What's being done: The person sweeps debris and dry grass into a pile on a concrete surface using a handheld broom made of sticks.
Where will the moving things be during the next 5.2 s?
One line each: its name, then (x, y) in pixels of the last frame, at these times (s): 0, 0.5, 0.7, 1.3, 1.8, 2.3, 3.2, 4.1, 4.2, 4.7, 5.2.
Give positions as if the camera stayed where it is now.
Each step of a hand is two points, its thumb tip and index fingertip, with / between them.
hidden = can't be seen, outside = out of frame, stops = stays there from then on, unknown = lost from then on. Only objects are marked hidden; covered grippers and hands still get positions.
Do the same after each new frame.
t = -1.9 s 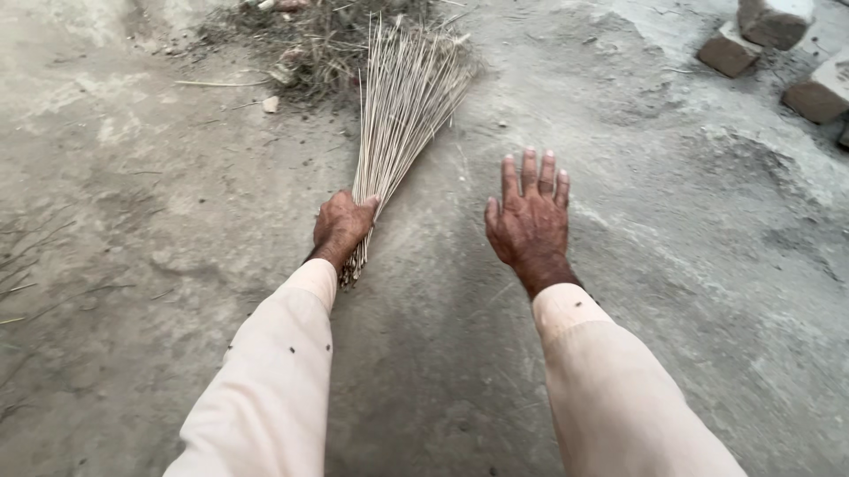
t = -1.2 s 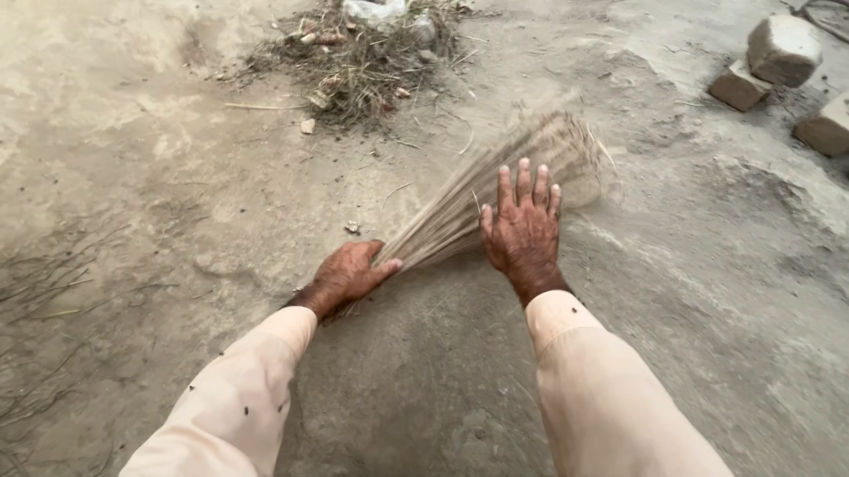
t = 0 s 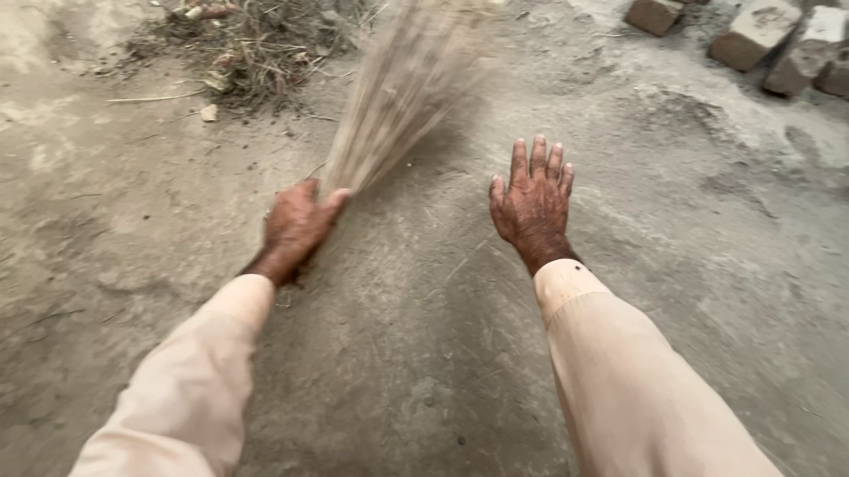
stick broom: (378, 126) (617, 206) (606, 207) (355, 128) (592, 182) (396, 161) (488, 211) (353, 137) (358, 135) (501, 143) (443, 147)
left hand: (345, 192)/(327, 193) (544, 253)/(521, 261) (527, 257)/(503, 251) (343, 191)/(332, 201) (471, 250)/(457, 235) (355, 219)/(335, 225) (415, 267)/(402, 251) (348, 190)/(336, 205) (348, 189)/(342, 203) (465, 201)/(457, 205) (416, 200)/(404, 206)
right hand: (497, 179)/(523, 140) (517, 172)/(551, 138) (518, 174)/(552, 139) (517, 174)/(549, 142) (518, 173)/(551, 139) (526, 177)/(557, 146) (517, 176)/(550, 141) (520, 181)/(552, 147) (519, 182)/(550, 147) (521, 183)/(551, 148) (525, 187)/(553, 153)

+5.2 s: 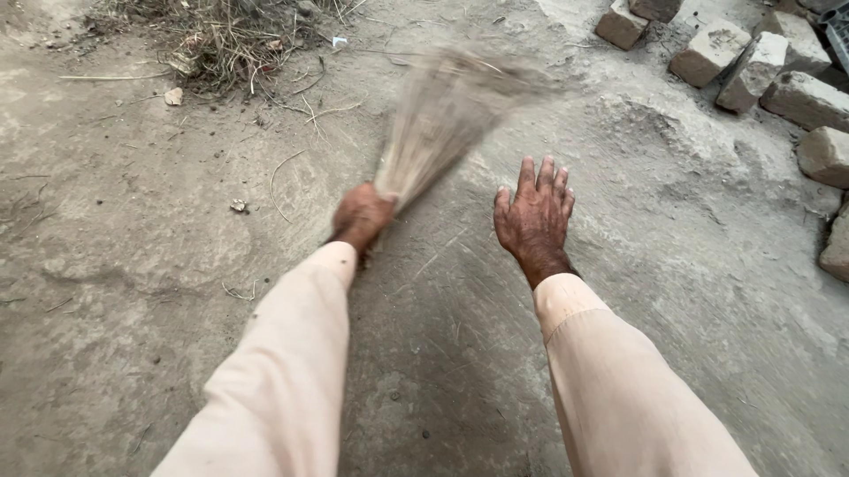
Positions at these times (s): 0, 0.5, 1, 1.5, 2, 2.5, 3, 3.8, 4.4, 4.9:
stick broom: (424, 146) (334, 126) (473, 209) (406, 154) (354, 133) (484, 187) (375, 151) (423, 214) (278, 134) (431, 138)
left hand: (395, 198)/(382, 204) (323, 187)/(310, 199) (406, 239)/(398, 236) (360, 213)/(345, 219) (320, 204)/(311, 208) (419, 232)/(408, 229) (334, 210)/(324, 217) (324, 245)/(316, 223) (250, 190)/(236, 206) (396, 192)/(394, 193)
right hand: (504, 189)/(532, 157) (505, 189)/(534, 157) (504, 187)/(532, 153) (507, 188)/(535, 154) (508, 187)/(535, 155) (506, 188)/(532, 155) (514, 190)/(541, 159) (518, 183)/(545, 154) (528, 192)/(555, 166) (521, 179)/(552, 146)

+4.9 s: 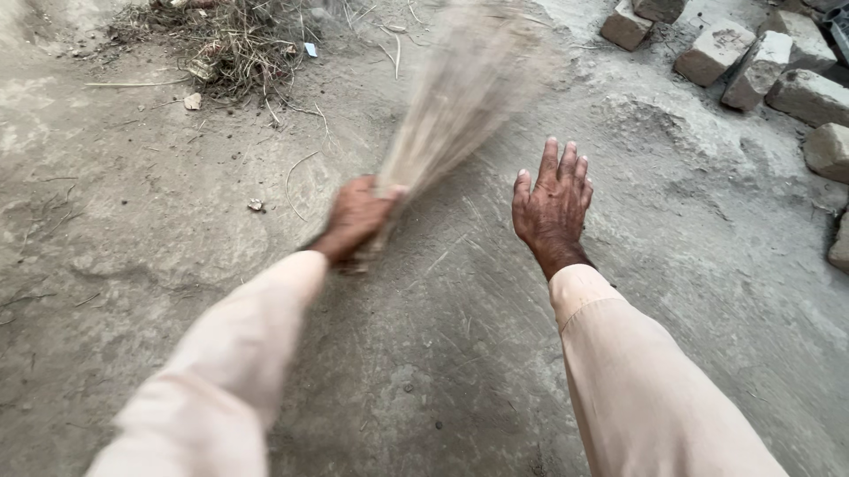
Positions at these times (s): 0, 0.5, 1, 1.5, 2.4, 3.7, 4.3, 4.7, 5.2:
stick broom: (435, 133) (505, 178) (346, 133) (412, 120) (344, 114) (391, 144) (294, 98) (378, 121) (350, 148)
left hand: (401, 186)/(399, 187) (466, 217)/(455, 221) (330, 182)/(312, 190) (393, 181)/(389, 187) (345, 170)/(338, 169) (362, 204)/(355, 200) (299, 168)/(289, 166) (347, 186)/(340, 175) (316, 214)/(307, 205)
right hand: (525, 173)/(555, 140) (526, 175)/(553, 144) (521, 181)/(548, 153) (514, 180)/(539, 152) (513, 190)/(535, 165) (505, 191)/(526, 168) stops

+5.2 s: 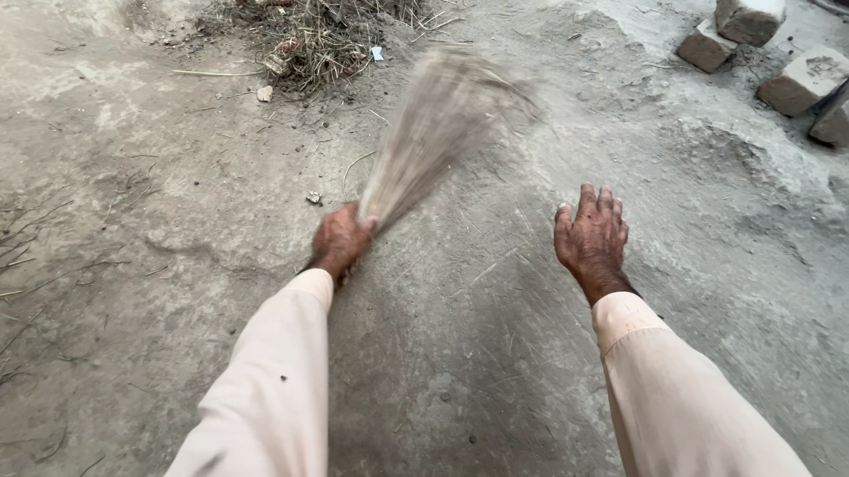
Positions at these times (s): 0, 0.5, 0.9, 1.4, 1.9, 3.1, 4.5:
stick broom: (411, 156) (363, 134) (407, 121) (456, 175) (388, 138) (409, 149) (451, 169)
left hand: (373, 218)/(365, 208) (336, 209)/(326, 203) (382, 191)/(373, 183) (408, 231)/(391, 216) (368, 197)/(346, 189) (392, 200)/(390, 202) (421, 215)/(413, 209)

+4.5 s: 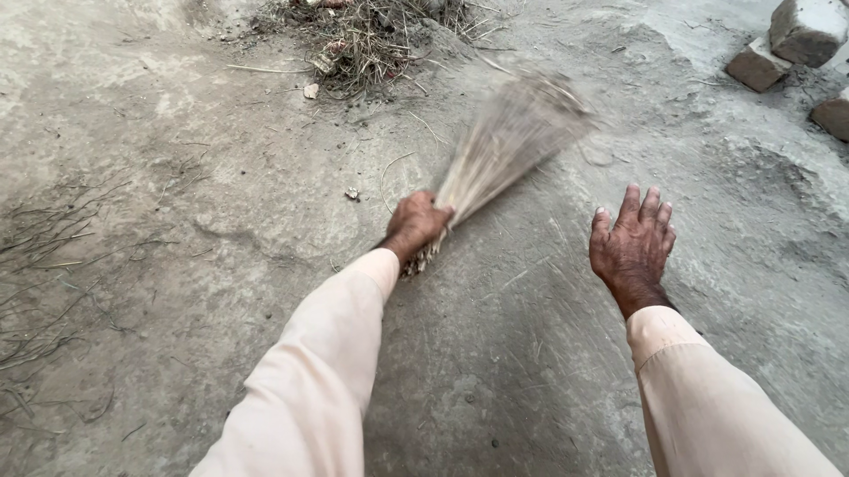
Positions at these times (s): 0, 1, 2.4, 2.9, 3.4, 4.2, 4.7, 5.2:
stick broom: (484, 166) (535, 186) (550, 198) (475, 158) (448, 140) (517, 183) (432, 135) (505, 147)
left hand: (451, 210)/(442, 204) (478, 227)/(478, 218) (481, 241)/(477, 228) (435, 217)/(428, 208) (426, 199)/(423, 192) (463, 231)/(459, 222) (414, 187)/(397, 183) (462, 203)/(457, 195)

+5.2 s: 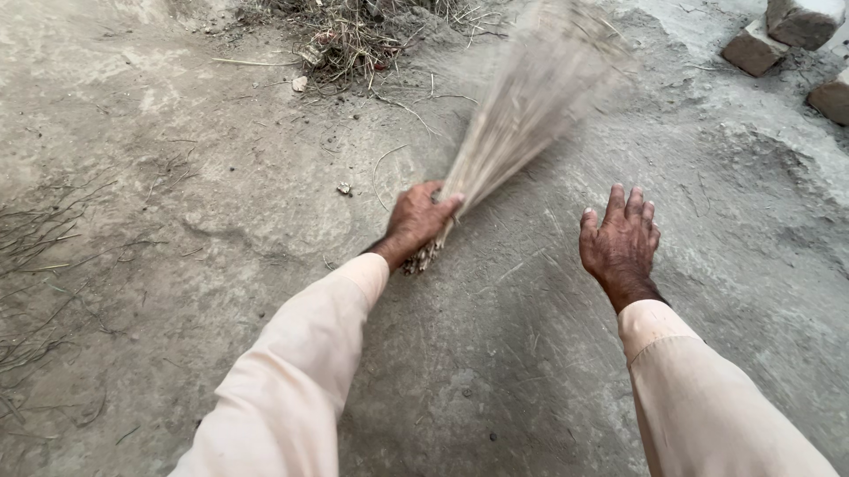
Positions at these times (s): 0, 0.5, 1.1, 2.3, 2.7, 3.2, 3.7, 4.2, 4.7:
stick broom: (497, 139) (491, 167) (441, 127) (391, 116) (516, 148) (445, 148) (431, 97) (480, 82) (630, 109)
left hand: (455, 197)/(450, 189) (446, 215)/(440, 212) (399, 190)/(383, 174) (369, 168)/(358, 160) (458, 204)/(452, 194) (415, 201)/(411, 200) (406, 155)/(412, 156) (470, 126)/(493, 138) (413, 140)/(401, 122)
right hand: (590, 213)/(620, 187) (590, 212)/(621, 186) (592, 214)/(621, 187) (591, 213)/(620, 188) (593, 215)/(621, 190) (597, 219)/(625, 196) (549, 159)/(579, 137) (469, 139)/(474, 162) (608, 172)/(631, 170)

